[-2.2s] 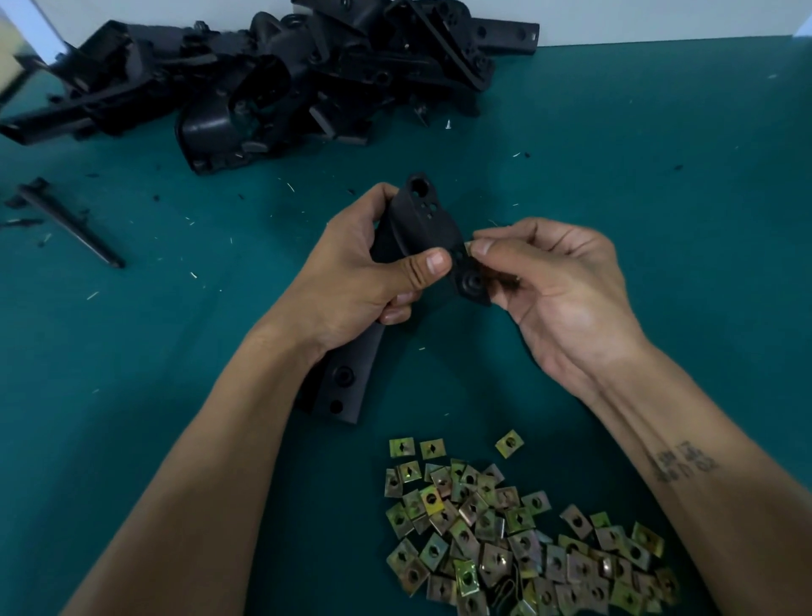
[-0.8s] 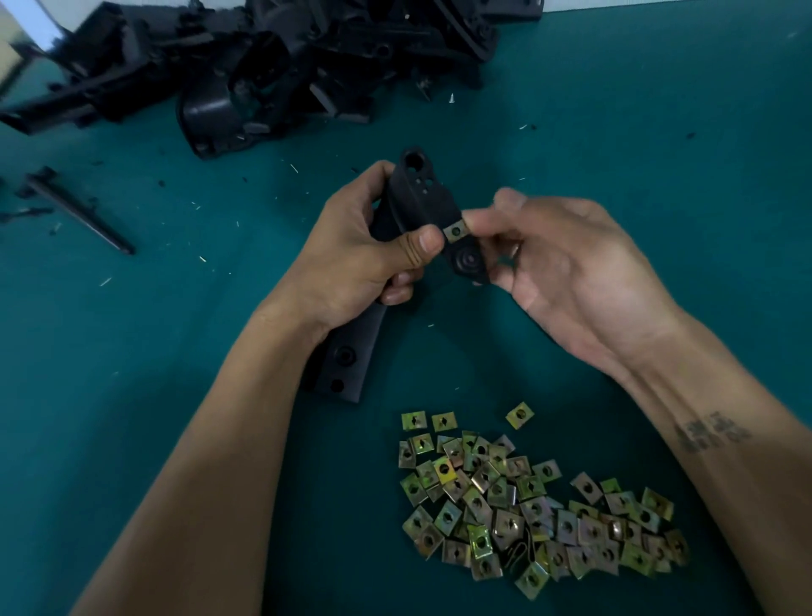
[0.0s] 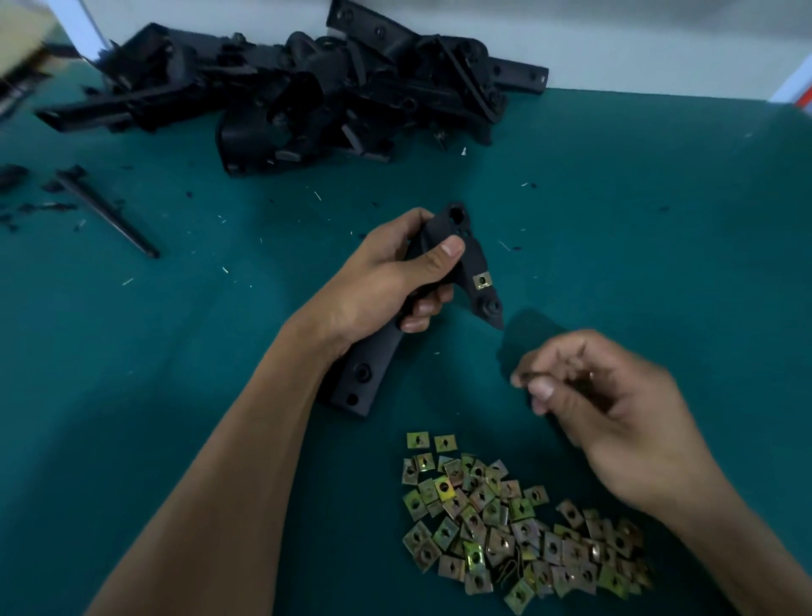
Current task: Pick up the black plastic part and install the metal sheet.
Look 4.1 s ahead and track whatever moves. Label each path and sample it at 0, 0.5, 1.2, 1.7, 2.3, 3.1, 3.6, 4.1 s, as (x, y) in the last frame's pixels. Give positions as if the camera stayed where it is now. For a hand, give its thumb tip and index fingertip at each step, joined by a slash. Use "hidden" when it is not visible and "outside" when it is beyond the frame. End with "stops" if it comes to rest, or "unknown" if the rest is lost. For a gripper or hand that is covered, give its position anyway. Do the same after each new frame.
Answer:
black angled plastic bracket: (409, 295) (411, 298) (415, 297) (405, 294) (420, 250) outside hidden hidden
small brass metal clip: (482, 279) (484, 287) (487, 289) (479, 283) (456, 170) hidden hidden hidden
small brass metal clip: (529, 378) (482, 236) (485, 236) (463, 236) (408, 151) hidden hidden hidden
left hand: (455, 245)/(441, 253) (463, 246)/(448, 256) (468, 248)/(451, 258) (456, 245)/(445, 255) (397, 164)/(419, 182) unknown
right hand: (531, 388)/(529, 385) (489, 242)/(485, 231) (488, 241)/(496, 243) (511, 225)/(464, 249) (477, 285)/(474, 305) outside outside (434, 138)/(433, 136)

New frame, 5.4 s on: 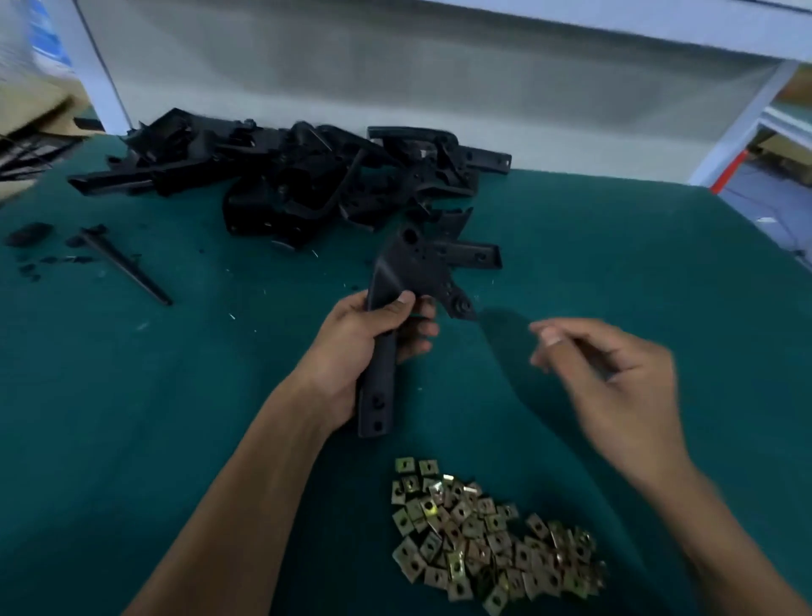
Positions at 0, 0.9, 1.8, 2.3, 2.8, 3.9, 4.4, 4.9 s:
black angled plastic bracket: (386, 318) (383, 366) (370, 381) (360, 371) (360, 368) (368, 360) (387, 361) (377, 366)
small brass metal clip: hidden (591, 521) (490, 344) (473, 341) (471, 344) (452, 337) (459, 340) (459, 343)
small brass metal clip: hidden hidden hidden hidden hidden hidden (480, 498) (527, 349)
left hand: (412, 293)/(429, 298) (457, 313)/(441, 342) (451, 324)/(434, 335) (454, 329)/(438, 335) (455, 331)/(435, 334) (431, 314)/(423, 325) (432, 319)/(432, 322) (433, 319)/(432, 326)
right hand: (543, 333)/(533, 333) (581, 534)/(596, 525) (491, 344)/(487, 335) (484, 349)/(470, 329) (476, 354)/(484, 345) (509, 491)/(487, 462) (483, 502)/(489, 501) (523, 350)/(528, 344)

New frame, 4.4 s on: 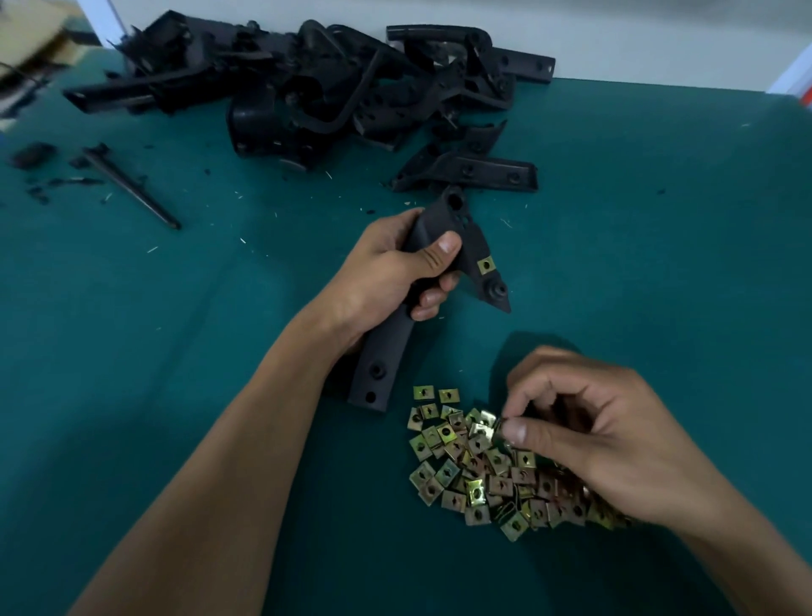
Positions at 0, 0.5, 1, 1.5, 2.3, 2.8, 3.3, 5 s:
small brass metal clip: (486, 264) (485, 266) (495, 286) (494, 283) (492, 282) (493, 284) (493, 283) hidden
small brass metal clip: (502, 427) (564, 273) (500, 237) (496, 231) (501, 225) (496, 224) (493, 229) hidden
left hand: (456, 239)/(456, 244) (457, 240)/(456, 249) (467, 252)/(470, 260) (467, 249)/(471, 256) (466, 250)/(468, 259) stops
right hand: (505, 431)/(512, 430) (559, 275)/(565, 267) (502, 246)/(497, 230) (503, 246)/(495, 225) (509, 236)/(506, 221) (502, 238)/(506, 219) (503, 231)/(502, 218) unknown

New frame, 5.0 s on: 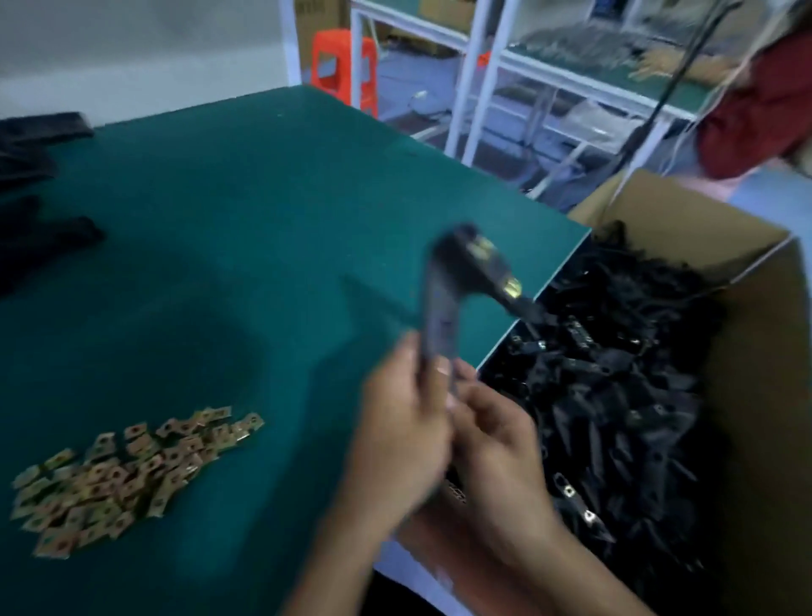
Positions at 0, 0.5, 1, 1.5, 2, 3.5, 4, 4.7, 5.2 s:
black angled plastic bracket: (32, 241) (32, 241) (32, 241) (22, 221) (8, 320) (19, 388) (44, 388) (46, 383) (46, 381)
small brass metal clip: hidden hidden hidden hidden hidden (54, 323) (49, 321) (50, 325) (37, 344)

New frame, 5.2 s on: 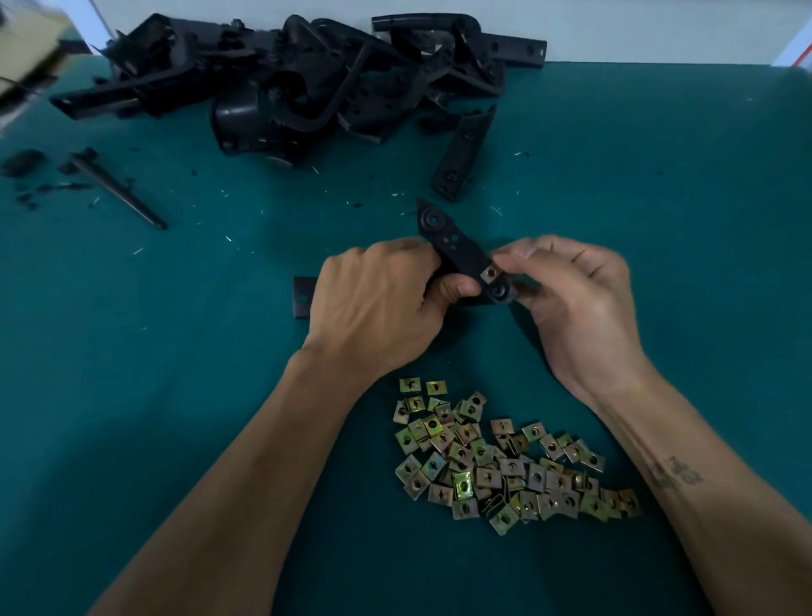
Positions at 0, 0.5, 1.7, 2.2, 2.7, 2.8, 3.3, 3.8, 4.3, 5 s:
black angled plastic bracket: (412, 279) (399, 271) (420, 278) (421, 278) (420, 279) (419, 280) (420, 281) (420, 282) (417, 281) (434, 292)
small brass metal clip: (490, 273) (471, 252) (496, 276) (498, 278) (497, 280) (497, 280) (497, 281) (498, 283) (492, 276) (510, 296)
small brass metal clip: hidden hidden (499, 212) (475, 230) (476, 228) (475, 228) (475, 231) (475, 236) (454, 239) (478, 249)
left hand: (486, 268)/(435, 273) (441, 231)/(392, 282) (465, 247)/(417, 287) (470, 247)/(420, 283) (473, 251)/(422, 285) (472, 250)/(422, 286) (470, 250)/(423, 287) (469, 251)/(421, 289) (457, 252)/(416, 283) (469, 270)/(438, 291)
right hand: (512, 253)/(503, 272) (501, 365)/(494, 360) (506, 221)/(511, 216) (479, 231)/(486, 227) (482, 225)/(493, 232) (481, 225)/(497, 231) (477, 226)/(492, 230) (478, 232)/(492, 231) (478, 235)/(472, 247) (476, 250)/(475, 248)

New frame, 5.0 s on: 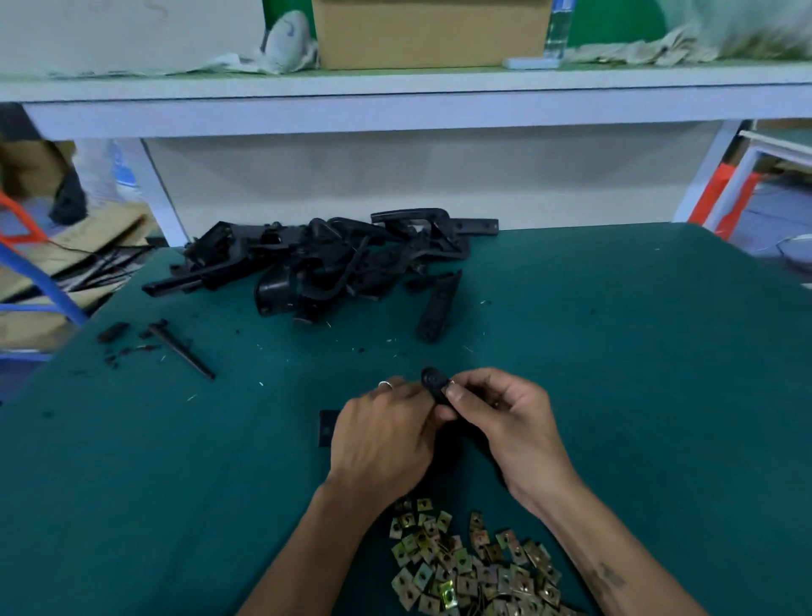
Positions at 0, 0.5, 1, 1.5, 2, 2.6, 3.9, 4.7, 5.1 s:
black angled plastic bracket: (419, 422) (426, 421) (423, 411) (418, 417) (419, 416) (429, 413) (420, 417) (416, 413) (411, 404)
small brass metal clip: (474, 423) (484, 434) (480, 428) (477, 422) hidden hidden (479, 418) (472, 402) (472, 373)
small brass metal clip: (447, 389) (462, 396) (460, 383) (457, 387) (457, 384) (468, 383) (459, 377) (443, 375) (430, 357)
left hand: (442, 404)/(422, 420) (466, 407)/(435, 420) (460, 396)/(428, 415) (456, 396)/(421, 421) (448, 397)/(424, 417) (463, 397)/(431, 414) (458, 395)/(425, 418) (438, 385)/(413, 411) (438, 365)/(417, 404)
right hand: (446, 389)/(444, 388) (464, 388)/(457, 395) (463, 376)/(455, 387) (491, 368)/(485, 381) (457, 380)/(453, 391) (464, 376)/(462, 389) (460, 375)/(465, 367) (500, 367)/(450, 372) (470, 406)/(474, 359)

